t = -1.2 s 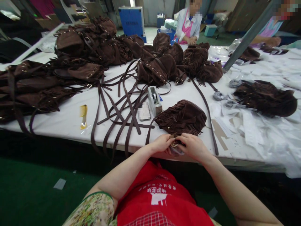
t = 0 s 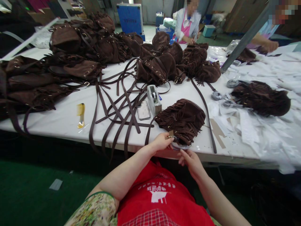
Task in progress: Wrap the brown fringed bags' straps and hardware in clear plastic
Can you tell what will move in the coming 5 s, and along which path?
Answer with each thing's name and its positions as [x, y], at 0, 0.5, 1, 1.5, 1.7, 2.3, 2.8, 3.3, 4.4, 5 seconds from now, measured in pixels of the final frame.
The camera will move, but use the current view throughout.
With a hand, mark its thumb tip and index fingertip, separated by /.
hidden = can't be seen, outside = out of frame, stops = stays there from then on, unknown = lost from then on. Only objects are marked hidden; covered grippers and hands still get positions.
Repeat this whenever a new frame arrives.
left hand: [175, 139]/[175, 141] [179, 143]/[181, 144] [183, 147]/[181, 152] [184, 147]/[182, 154] [183, 147]/[180, 154] [185, 147]/[182, 157] [190, 153]/[187, 155] [186, 151]/[185, 154] [182, 146]/[183, 149] [184, 150]/[185, 153]
right hand: [180, 150]/[179, 154] [182, 145]/[182, 144] [188, 143]/[185, 143] [189, 142]/[186, 145] [188, 142]/[187, 145] [185, 142]/[185, 146] [184, 147]/[187, 149] [191, 145]/[190, 151] [186, 141]/[187, 146] [186, 141]/[183, 149]

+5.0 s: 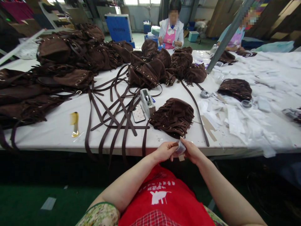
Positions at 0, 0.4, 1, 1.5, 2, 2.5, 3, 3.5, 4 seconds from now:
brown fringed bag with straps: [173, 117] [173, 116] [173, 117] [171, 117] [170, 117] [170, 117] [171, 118] [170, 118] [167, 120]
left hand: [179, 146]/[180, 150] [177, 143]/[179, 150] [179, 142]/[175, 148] [177, 144]/[176, 151] [174, 146]/[174, 151] [175, 148]/[176, 148] [175, 149]/[175, 153] [171, 141]/[172, 148] [174, 141]/[172, 148]
right hand: [180, 138]/[178, 146] [179, 139]/[178, 144] [181, 152]/[179, 147] [176, 147]/[173, 146] [172, 144]/[173, 145] [174, 144]/[170, 139] [174, 146]/[173, 147] [182, 146]/[171, 143] [168, 113]/[166, 111]

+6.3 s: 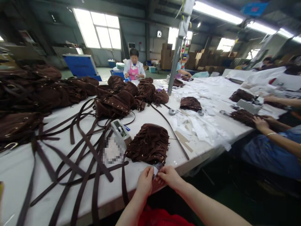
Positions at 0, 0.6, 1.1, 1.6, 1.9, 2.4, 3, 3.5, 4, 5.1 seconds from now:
brown fringed bag with straps: [149, 144] [150, 144] [151, 138] [152, 130] stops
long clear plastic sleeve: hidden hidden hidden hidden hidden [201, 133] [171, 162] outside outside outside
right hand: [155, 174]/[156, 180] [165, 170]/[168, 176] [193, 152]/[192, 159] [217, 135]/[216, 132] [211, 135]/[212, 135] [202, 136]/[204, 139] [168, 178]/[164, 173] [139, 172]/[137, 170] [150, 208]/[146, 197] outside

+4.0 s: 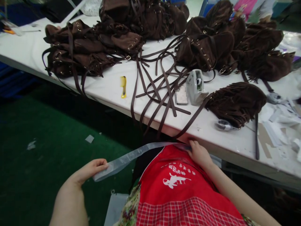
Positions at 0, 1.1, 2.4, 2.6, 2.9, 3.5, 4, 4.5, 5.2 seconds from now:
long clear plastic sleeve: [140, 151] [163, 145] [172, 165] [173, 168] [168, 164] [157, 157] [148, 159] stops
left hand: [111, 165]/[107, 170] [170, 132]/[175, 138] [178, 166]/[174, 165] [177, 166]/[172, 165] [174, 158]/[169, 158] [167, 149]/[166, 149] [157, 145]/[158, 146] [159, 146]/[160, 147] [160, 149]/[160, 147]
right hand: [188, 151]/[187, 143] [172, 160]/[163, 155] [197, 135]/[190, 132] [201, 132]/[193, 137] [197, 128]/[189, 131] [191, 131]/[184, 132] [216, 125]/[205, 126] [211, 129]/[200, 130] [199, 128]/[191, 129]

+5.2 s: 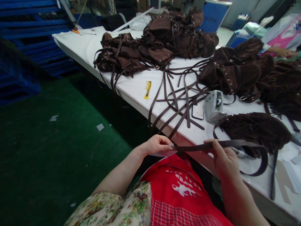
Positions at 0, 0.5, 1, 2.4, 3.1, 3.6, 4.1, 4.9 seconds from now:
brown fringed bag with straps: [254, 132] [265, 129] [266, 131] [266, 133] [271, 134] [277, 136] [286, 140] [264, 136]
long clear plastic sleeve: [160, 158] [162, 156] [162, 159] [196, 132] hidden hidden hidden [189, 128]
left hand: [173, 150]/[172, 149] [180, 143]/[179, 150] [185, 139]/[182, 146] [205, 127]/[199, 129] [223, 121]/[218, 122] unknown
right hand: [215, 142]/[206, 141] [217, 132]/[206, 131] [199, 132]/[187, 130] [202, 143]/[195, 143] [212, 149]/[201, 150] [219, 154]/[209, 155] [216, 161]/[205, 158] [186, 156]/[184, 156]

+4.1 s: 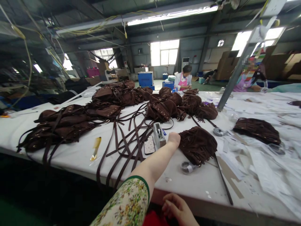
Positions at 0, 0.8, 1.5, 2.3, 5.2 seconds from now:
brown fringed bag with straps: [198, 144] [195, 144] [180, 147] [184, 149] [194, 143]
long clear plastic sleeve: hidden [150, 167] [138, 183] [135, 182] [129, 222]
left hand: [179, 138]/[179, 139] [120, 203]/[121, 195] [119, 210]/outside [121, 200]/[123, 214] [152, 170]/[157, 163]
right hand: [166, 201]/[164, 203] [143, 217]/[143, 217] [125, 203]/[117, 208] [159, 161]/[156, 164] outside

